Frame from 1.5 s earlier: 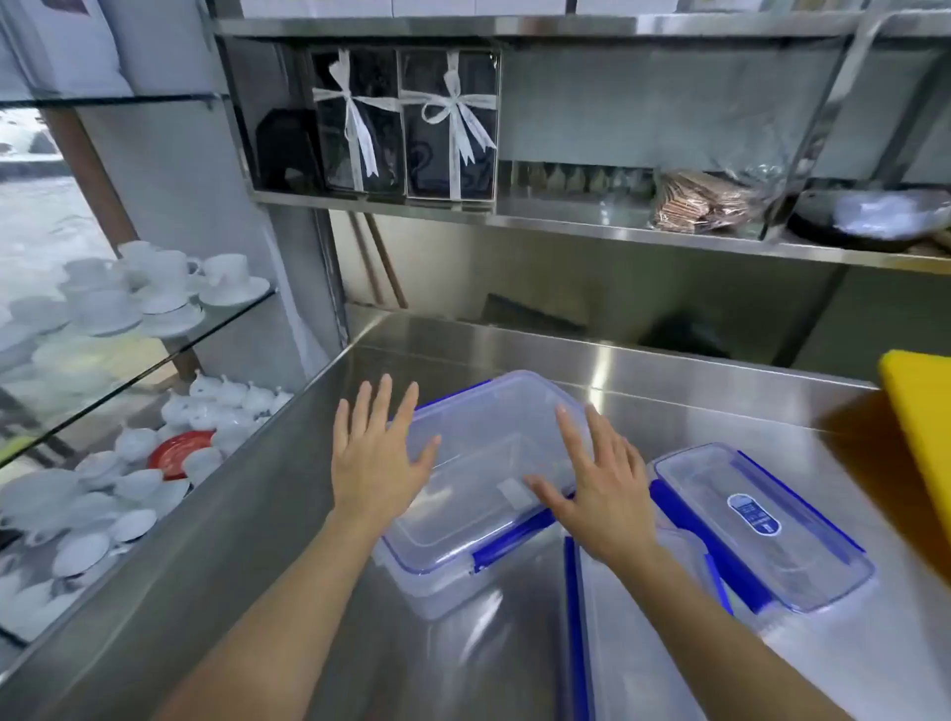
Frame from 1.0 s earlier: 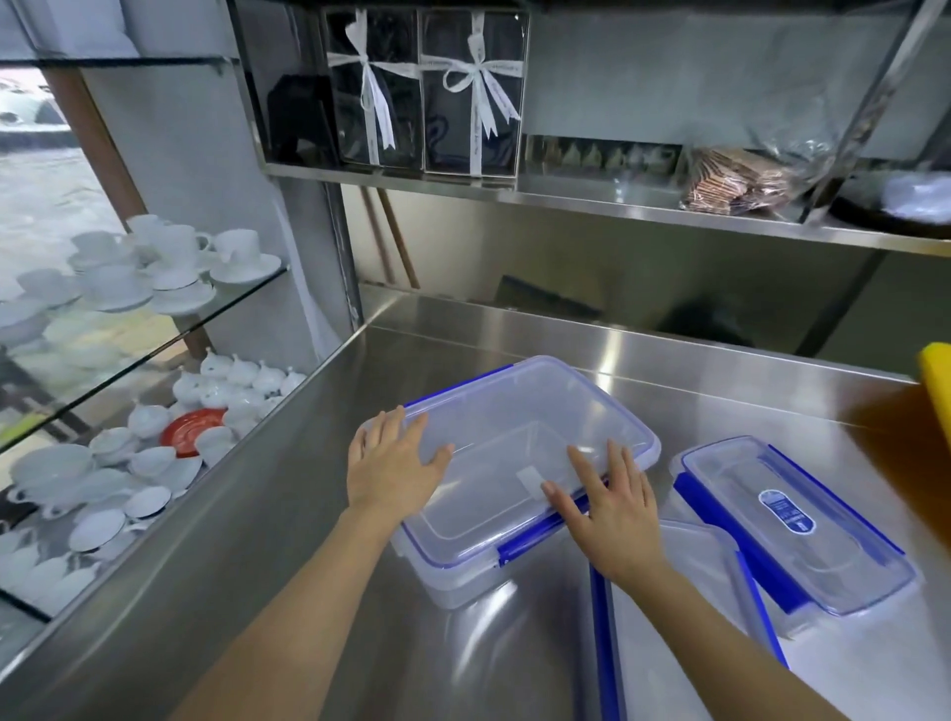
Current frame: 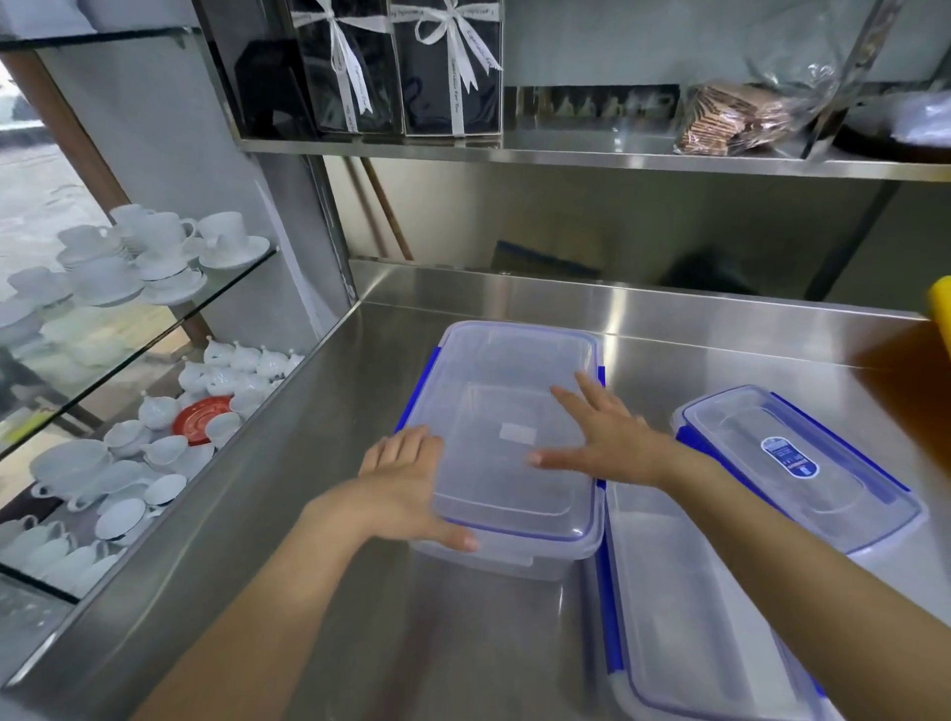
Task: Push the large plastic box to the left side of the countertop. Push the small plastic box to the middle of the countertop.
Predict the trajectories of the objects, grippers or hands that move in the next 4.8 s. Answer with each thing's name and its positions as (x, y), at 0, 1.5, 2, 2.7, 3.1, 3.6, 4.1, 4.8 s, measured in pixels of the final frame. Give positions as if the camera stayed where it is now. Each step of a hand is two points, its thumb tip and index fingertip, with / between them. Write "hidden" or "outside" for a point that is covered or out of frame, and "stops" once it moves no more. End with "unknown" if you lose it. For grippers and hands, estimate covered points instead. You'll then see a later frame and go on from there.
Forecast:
large clear plastic box with blue clips: (508, 439) (513, 349) stops
small clear plastic box with blue label: (795, 471) (795, 471) (776, 469) (758, 440) (717, 401) (693, 357) stops
left hand: (476, 538)/(443, 429) (578, 396)/(558, 368) (764, 475)/(716, 441) (756, 490)/(722, 421) (720, 437)/(696, 417) (707, 436)/(667, 362) (694, 427)/(660, 380) (625, 542)/(568, 510)
right hand: (529, 460)/(547, 380) (672, 411)/(671, 372) (790, 481)/(815, 437) (782, 524)/(799, 431) (755, 468)/(757, 416) (724, 403)/(725, 365) (721, 408)/(744, 379) (694, 542)/(699, 491)

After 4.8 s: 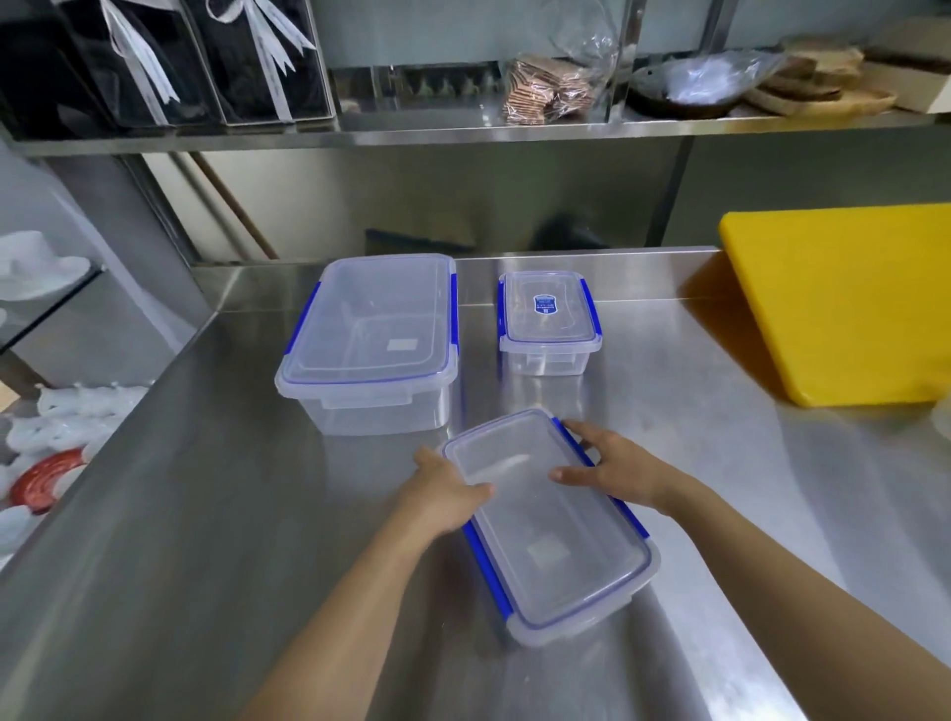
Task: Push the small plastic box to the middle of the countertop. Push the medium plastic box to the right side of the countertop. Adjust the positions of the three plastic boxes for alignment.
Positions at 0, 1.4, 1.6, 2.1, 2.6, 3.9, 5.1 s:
large clear plastic box with blue clips: (374, 336) (374, 336) (374, 336) (374, 336) (374, 336) (359, 335) (276, 347)
medium clear plastic box with blue clips: (547, 520) (668, 425) (673, 382) (657, 312) (659, 303) (649, 304) (649, 304)
left hand: (490, 481)/(440, 467) (664, 492)/(623, 390) (677, 433)/(638, 367) (647, 341)/(630, 312) (652, 321)/(633, 298) (302, 343)/(269, 336) (373, 278)/(367, 268)
right hand: (546, 465)/(551, 422) (716, 491)/(708, 399) (723, 435)/(716, 380) (695, 344)/(693, 313) (692, 333)/(697, 309) (374, 339)/(422, 316) (486, 289)/(500, 288)

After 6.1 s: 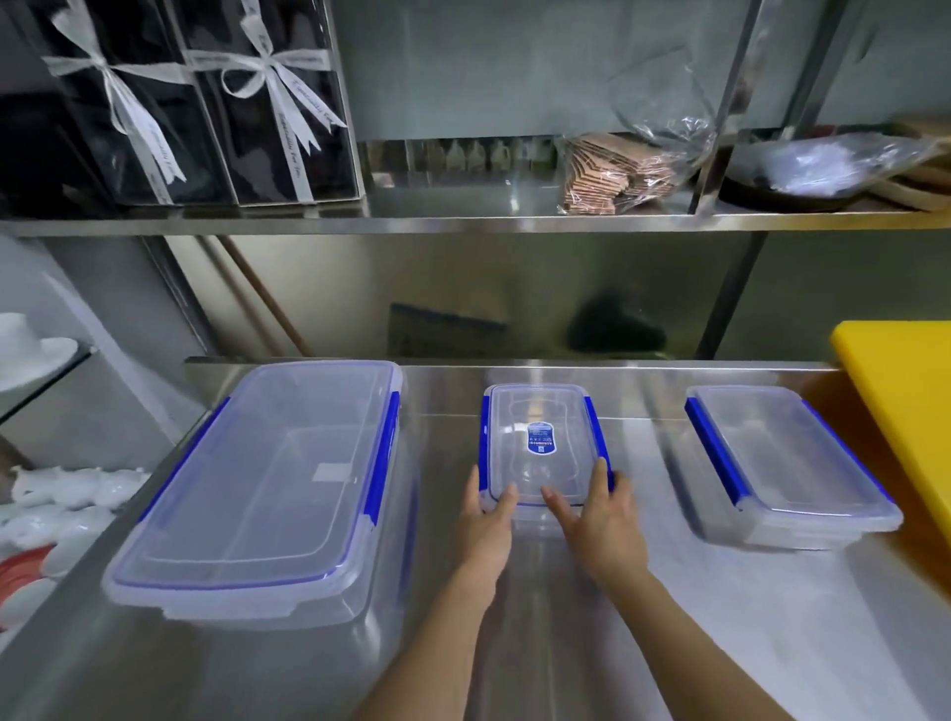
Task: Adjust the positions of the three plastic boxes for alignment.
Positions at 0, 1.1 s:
left hand: (517, 481)/(491, 459) (765, 506)/(700, 446)
right hand: (544, 485)/(599, 456) (819, 481)/(883, 466)

